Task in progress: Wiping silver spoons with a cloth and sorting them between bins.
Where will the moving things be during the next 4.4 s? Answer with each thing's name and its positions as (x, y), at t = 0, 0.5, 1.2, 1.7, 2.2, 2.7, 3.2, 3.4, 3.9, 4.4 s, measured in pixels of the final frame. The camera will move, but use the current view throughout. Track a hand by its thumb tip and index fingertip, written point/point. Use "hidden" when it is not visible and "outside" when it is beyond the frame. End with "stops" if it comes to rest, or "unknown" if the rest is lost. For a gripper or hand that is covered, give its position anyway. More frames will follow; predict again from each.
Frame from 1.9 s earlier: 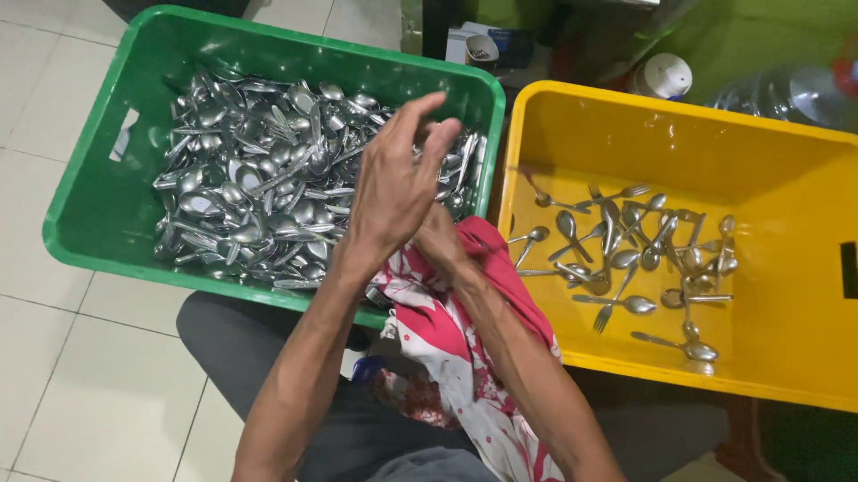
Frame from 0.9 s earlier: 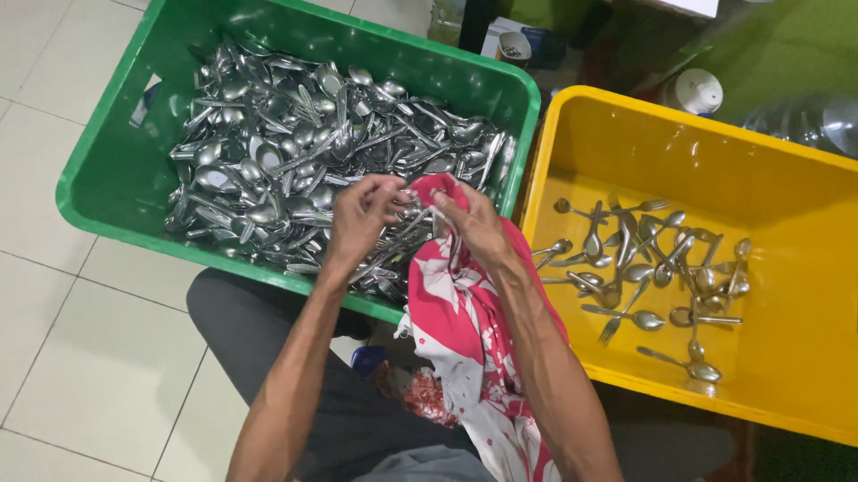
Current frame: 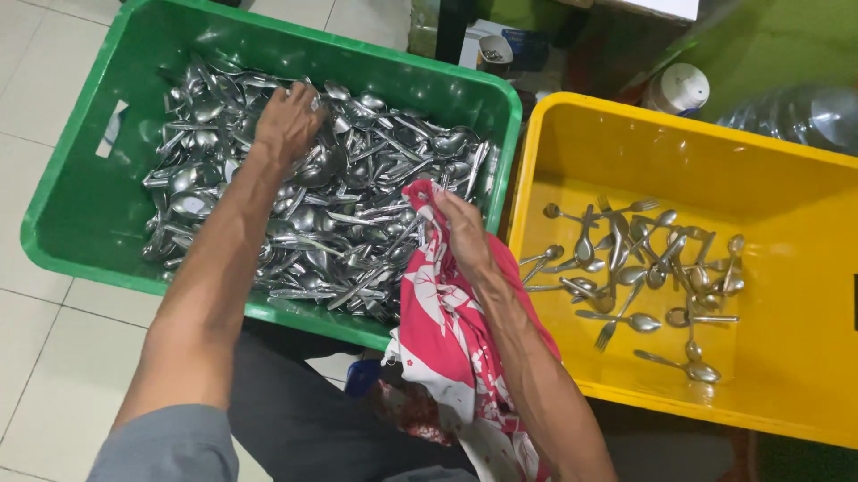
pink and white floral cloth: (453, 328) (460, 342) (466, 351) (465, 349) (462, 350) (462, 350) (462, 346) (461, 341) (459, 346) (457, 347)
silver spoon: hidden (243, 135) (395, 239) (388, 229) (390, 232) (392, 237) (379, 227) (390, 228) (419, 271) (442, 263)
left hand: (300, 131)/(307, 118) (273, 167)/(268, 162) (384, 249)/(395, 263) (376, 251)/(393, 255) (383, 256)/(397, 264) (375, 255)/(392, 258) (374, 250)/(388, 254) (383, 246)/(400, 252) (412, 250)/(419, 254) (404, 269)/(403, 280)
right hand: (439, 199)/(422, 199) (428, 207)/(426, 193) (399, 214)/(402, 215) (430, 198)/(428, 192) (420, 203)/(416, 198) (434, 196)/(433, 191) (417, 197)/(418, 201) (449, 198)/(446, 198) (419, 219)/(414, 211) (433, 197)/(431, 226)

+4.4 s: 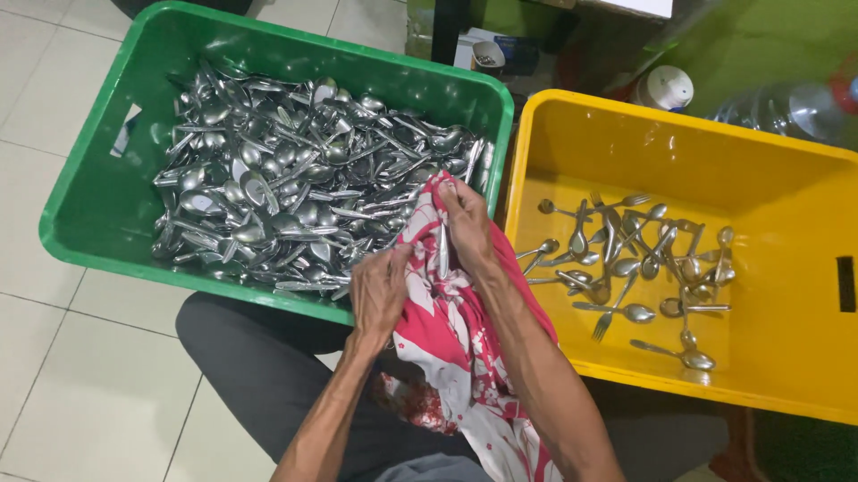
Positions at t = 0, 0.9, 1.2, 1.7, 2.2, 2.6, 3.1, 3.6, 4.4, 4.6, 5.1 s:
pink and white floral cloth: (459, 328) (457, 327) (455, 330) (456, 334) (454, 334) (458, 336) (458, 330) (455, 344) (452, 335) (449, 344) (461, 352)
silver spoon: (442, 248) (424, 171) (408, 177) (371, 192) (361, 187) (400, 225) (395, 236) (405, 218) (395, 184) (386, 204) (335, 187)
left hand: (406, 254)/(405, 267) (419, 237)/(409, 227) (411, 219)/(407, 216) (362, 178)/(390, 178) (355, 202)/(379, 205) (386, 234)/(407, 244) (390, 249)/(404, 231) (398, 192)/(422, 185) (375, 182)/(394, 172) (383, 182)/(400, 170) (329, 171)/(355, 163)
right hand: (433, 184)/(431, 212) (426, 191)/(419, 208) (412, 198)/(406, 214) (390, 224)/(391, 246) (417, 209)/(411, 196) (423, 196)/(423, 194) (431, 190)/(426, 190) (394, 230)/(396, 241) (414, 206)/(402, 210) (392, 230)/(384, 232) (393, 276)/(398, 258)

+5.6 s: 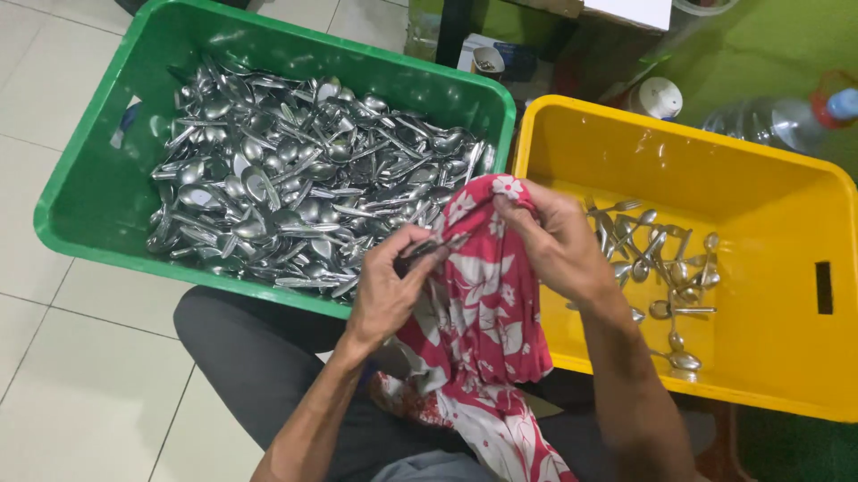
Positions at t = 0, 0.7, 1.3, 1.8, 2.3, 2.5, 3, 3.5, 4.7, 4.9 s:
pink and white floral cloth: (483, 315) (479, 327) (471, 340) (467, 341) (465, 336) (466, 337) (461, 347) (457, 349) (463, 346) (465, 328)
silver spoon: (429, 248) (407, 239) (401, 229) (374, 245) (402, 209) (395, 214) (323, 174) (515, 199) (536, 252) (536, 252)
left hand: (448, 256)/(444, 253) (422, 250)/(435, 220) (396, 247)/(414, 248) (384, 250)/(392, 237) (402, 253)/(408, 220) (405, 215)/(396, 193) (321, 168)/(339, 165) (458, 165)/(451, 146) (356, 207)/(355, 193) (359, 224)/(372, 233)
right hand: (499, 208)/(485, 216) (511, 242)/(496, 223) (421, 222)/(421, 209) (396, 239)/(383, 224) (403, 216)/(398, 206) (399, 221)/(400, 221) (387, 276)/(388, 279) (381, 292)/(400, 292) (394, 251)/(391, 253) (427, 185)/(422, 176)

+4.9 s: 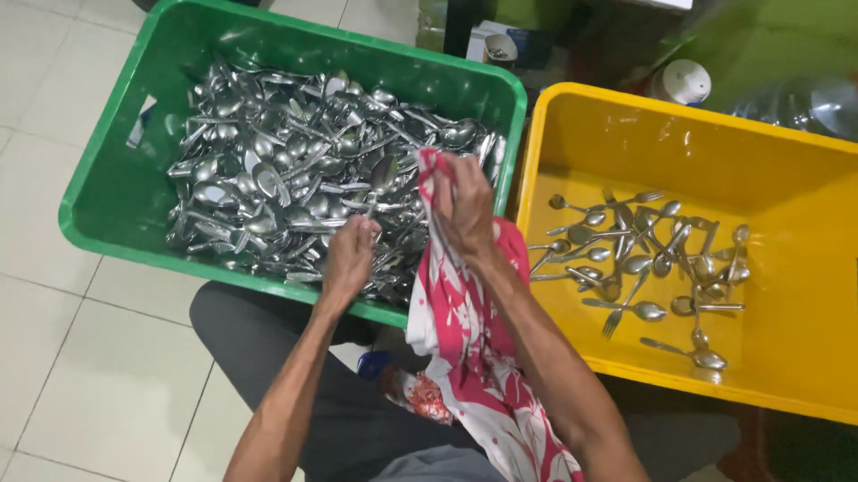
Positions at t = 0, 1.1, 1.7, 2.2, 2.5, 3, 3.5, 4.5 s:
silver spoon: (378, 187) (388, 228) (393, 227) (391, 223) (383, 218) (393, 207) (396, 229) (397, 230)
left hand: (366, 224)/(379, 232) (382, 242)/(390, 254) (384, 240)/(394, 255) (372, 231)/(394, 233) (372, 236)/(387, 242) (377, 234)/(389, 248) (387, 245)/(397, 255) (386, 239)/(398, 253)
right hand: (432, 183)/(428, 174) (398, 212)/(401, 207) (407, 204)/(407, 198) (431, 180)/(432, 175) (403, 195)/(397, 179) (428, 187)/(424, 176) (401, 204)/(399, 202) (421, 186)/(419, 181)

